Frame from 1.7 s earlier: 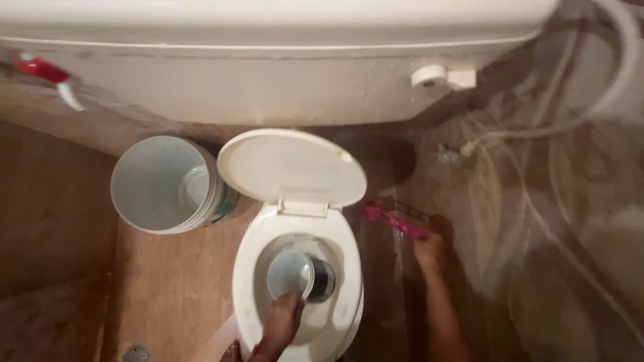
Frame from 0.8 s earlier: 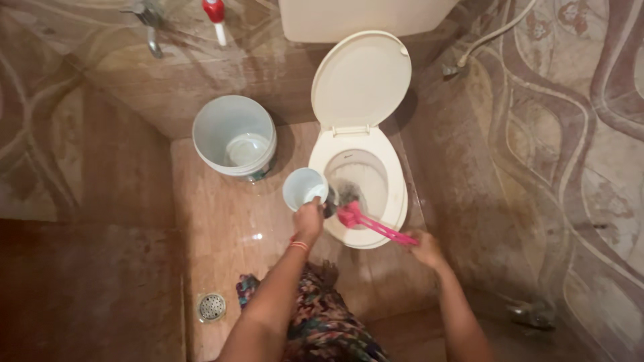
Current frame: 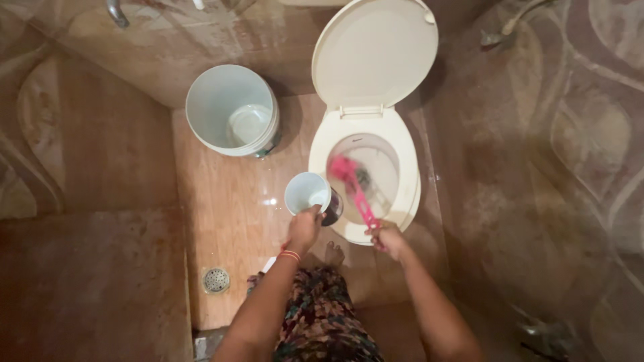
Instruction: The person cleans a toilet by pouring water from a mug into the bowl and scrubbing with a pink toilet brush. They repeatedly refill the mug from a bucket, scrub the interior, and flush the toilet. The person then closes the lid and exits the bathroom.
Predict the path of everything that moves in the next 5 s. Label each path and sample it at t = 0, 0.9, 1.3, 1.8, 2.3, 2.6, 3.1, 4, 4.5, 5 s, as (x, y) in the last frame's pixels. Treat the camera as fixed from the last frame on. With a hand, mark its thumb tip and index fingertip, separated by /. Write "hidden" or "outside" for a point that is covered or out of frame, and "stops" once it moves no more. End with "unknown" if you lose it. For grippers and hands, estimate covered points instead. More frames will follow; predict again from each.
plastic mug with dark outside: (312, 197) (300, 210) (285, 209) (307, 200) (327, 204) (323, 208) (326, 204) stops
pink toilet brush: (357, 196) (378, 209) (372, 181) (384, 209) (373, 189) (361, 188) (367, 186) (352, 187) (352, 201) (352, 201)
left hand: (324, 214)/(321, 206) (312, 229)/(310, 221) (297, 228)/(296, 220) (317, 222)/(320, 215) (333, 229)/(333, 222) (328, 231)/(328, 227) (338, 229)/(328, 227) stops
right hand: (371, 231)/(369, 227) (370, 222)/(370, 221) (374, 211)/(372, 208) (402, 245)/(402, 238) (371, 222)/(372, 215) (367, 236)/(373, 220) (375, 230)/(377, 217) (376, 219)/(377, 212) (372, 234)/(370, 230) (367, 241)/(370, 227)

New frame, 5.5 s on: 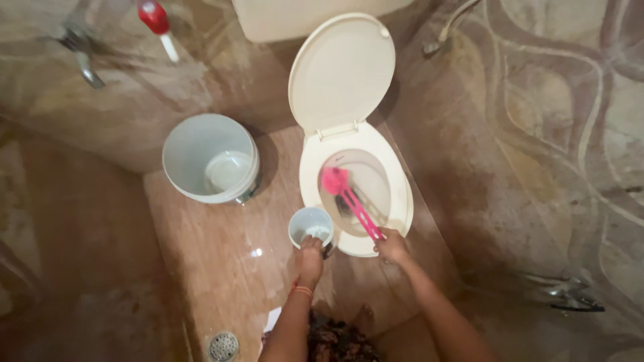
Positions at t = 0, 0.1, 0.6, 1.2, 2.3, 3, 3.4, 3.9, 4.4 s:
plastic mug with dark outside: (312, 229) (313, 228) (309, 218) (298, 212) (320, 223) (322, 228) (320, 240) (310, 237) (297, 240)
pink toilet brush: (353, 204) (367, 192) (386, 183) (378, 173) (405, 197) (428, 242) (420, 225) (362, 250) (335, 211)
left hand: (323, 247)/(321, 242) (322, 249)/(320, 244) (318, 239)/(317, 232) (307, 234)/(306, 227) (327, 246)/(325, 238) (331, 252)/(333, 246) (329, 263)/(330, 260) (319, 261)/(322, 253) (307, 267)/(310, 256)
right hand: (377, 240)/(374, 227) (379, 234)/(375, 222) (396, 234)/(397, 217) (383, 211)/(383, 215) (419, 247)/(418, 252) (450, 288)/(449, 285) (447, 277)/(450, 279) (411, 303)/(408, 299) (364, 258)/(365, 254)

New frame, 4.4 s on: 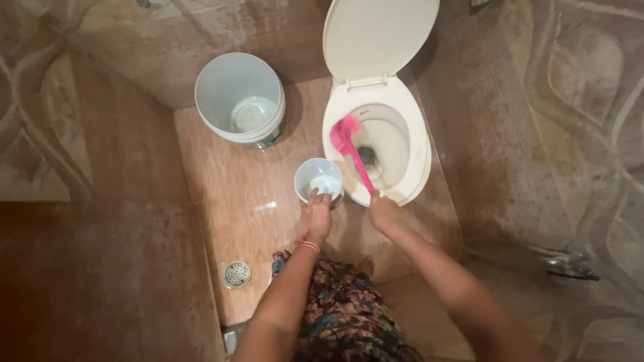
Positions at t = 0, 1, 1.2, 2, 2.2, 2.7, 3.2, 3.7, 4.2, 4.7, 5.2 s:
plastic mug with dark outside: (318, 180) (310, 179) (312, 177) (311, 175) (307, 179) (309, 166) (306, 174) (324, 174) stops
pink toilet brush: (356, 158) (358, 151) (353, 133) (361, 116) (400, 114) (378, 137) (366, 158) (378, 144) (397, 182) (391, 146) (386, 179)
left hand: (324, 205)/(328, 196) (319, 198)/(320, 194) (320, 199)/(323, 194) (319, 196)/(319, 192) (315, 197)/(315, 193) (319, 187)/(316, 180) (314, 194)/(313, 188) (329, 196)/(328, 191) stops
right hand: (378, 203)/(379, 202) (383, 199)/(385, 191) (380, 178)/(382, 173) (379, 154)/(379, 160) (403, 149)/(404, 156) (387, 182)/(383, 178) (392, 193)/(386, 192) (390, 171)/(392, 174) (427, 201)/(424, 201) (392, 170)/(390, 171) (419, 201)/(414, 202)

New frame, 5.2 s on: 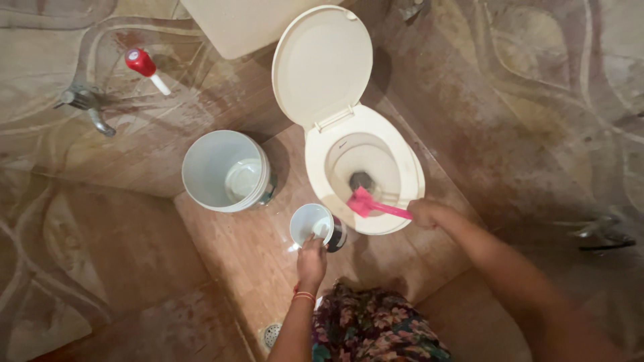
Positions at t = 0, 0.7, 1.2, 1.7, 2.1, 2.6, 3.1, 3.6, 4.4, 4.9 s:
plastic mug with dark outside: (315, 226) (339, 208) (338, 212) (344, 213) (340, 213) stops
pink toilet brush: (379, 206) (363, 173) (364, 173) (383, 178) (372, 182) (370, 199) (373, 199) (375, 181) (367, 182) (373, 185)
left hand: (325, 246)/(324, 239) (353, 227)/(351, 225) (350, 230)/(349, 236) (352, 232)/(353, 235) (348, 233)/(349, 237) (351, 230)/(348, 235) (349, 228)/(349, 230) (348, 231)/(346, 232) (350, 230)/(347, 231) (345, 229)/(346, 232)
right hand: (419, 218)/(415, 220) (396, 213)/(390, 201) (397, 217)/(392, 205) (394, 219)/(392, 207) (395, 220)/(394, 207) (400, 219)/(393, 211) (406, 217)/(398, 214) (382, 207)/(379, 204) (388, 220)/(386, 208) (382, 223)/(381, 213)

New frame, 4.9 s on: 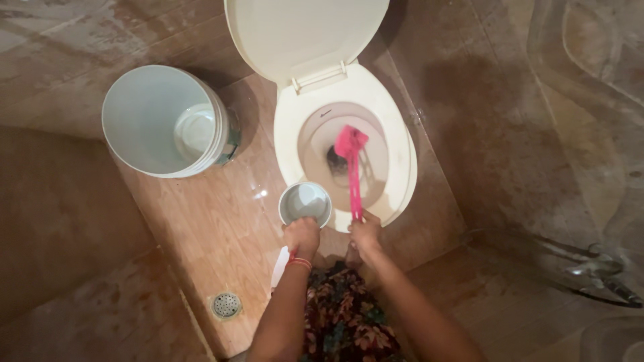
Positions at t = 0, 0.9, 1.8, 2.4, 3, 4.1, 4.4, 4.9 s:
pink toilet brush: (354, 174) (364, 202) (342, 183) (373, 201) (365, 175) (339, 187) (372, 175) (350, 166)
right hand: (358, 223)/(359, 210) (394, 243)/(394, 239) (359, 221)/(359, 219) (402, 226)/(395, 220) (374, 232)/(375, 220) (364, 226)/(359, 225) (391, 206)/(394, 210) (381, 202)/(382, 202)

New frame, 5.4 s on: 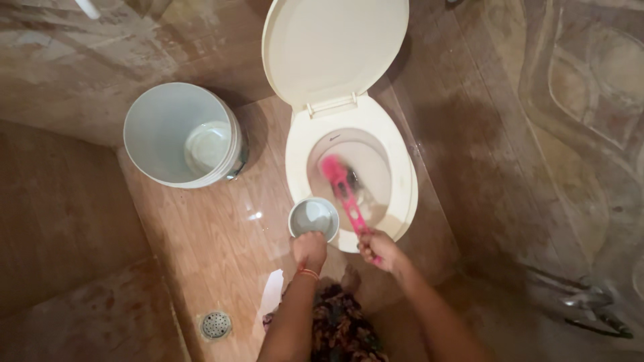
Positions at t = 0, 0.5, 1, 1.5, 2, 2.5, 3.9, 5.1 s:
plastic mug with dark outside: (314, 219) (312, 218) (311, 218) (312, 219) (312, 218) (309, 225) (303, 250) (305, 238)
pink toilet brush: (347, 198) (351, 215) (351, 190) (384, 195) (363, 186) (350, 190) (379, 186) (374, 189)
left hand: (317, 239)/(319, 243) (316, 239)/(318, 244) (315, 239)/(316, 241) (316, 240)/(317, 244) (316, 238)/(318, 242) (316, 248)/(319, 242) (316, 273)/(314, 263) (308, 270)/(316, 258)
right hand: (362, 239)/(360, 235) (386, 259)/(379, 249) (365, 242)/(360, 233) (405, 233)/(407, 229) (394, 233)/(392, 224) (374, 243)/(370, 226) (383, 217)/(384, 216) (382, 231)/(377, 221)

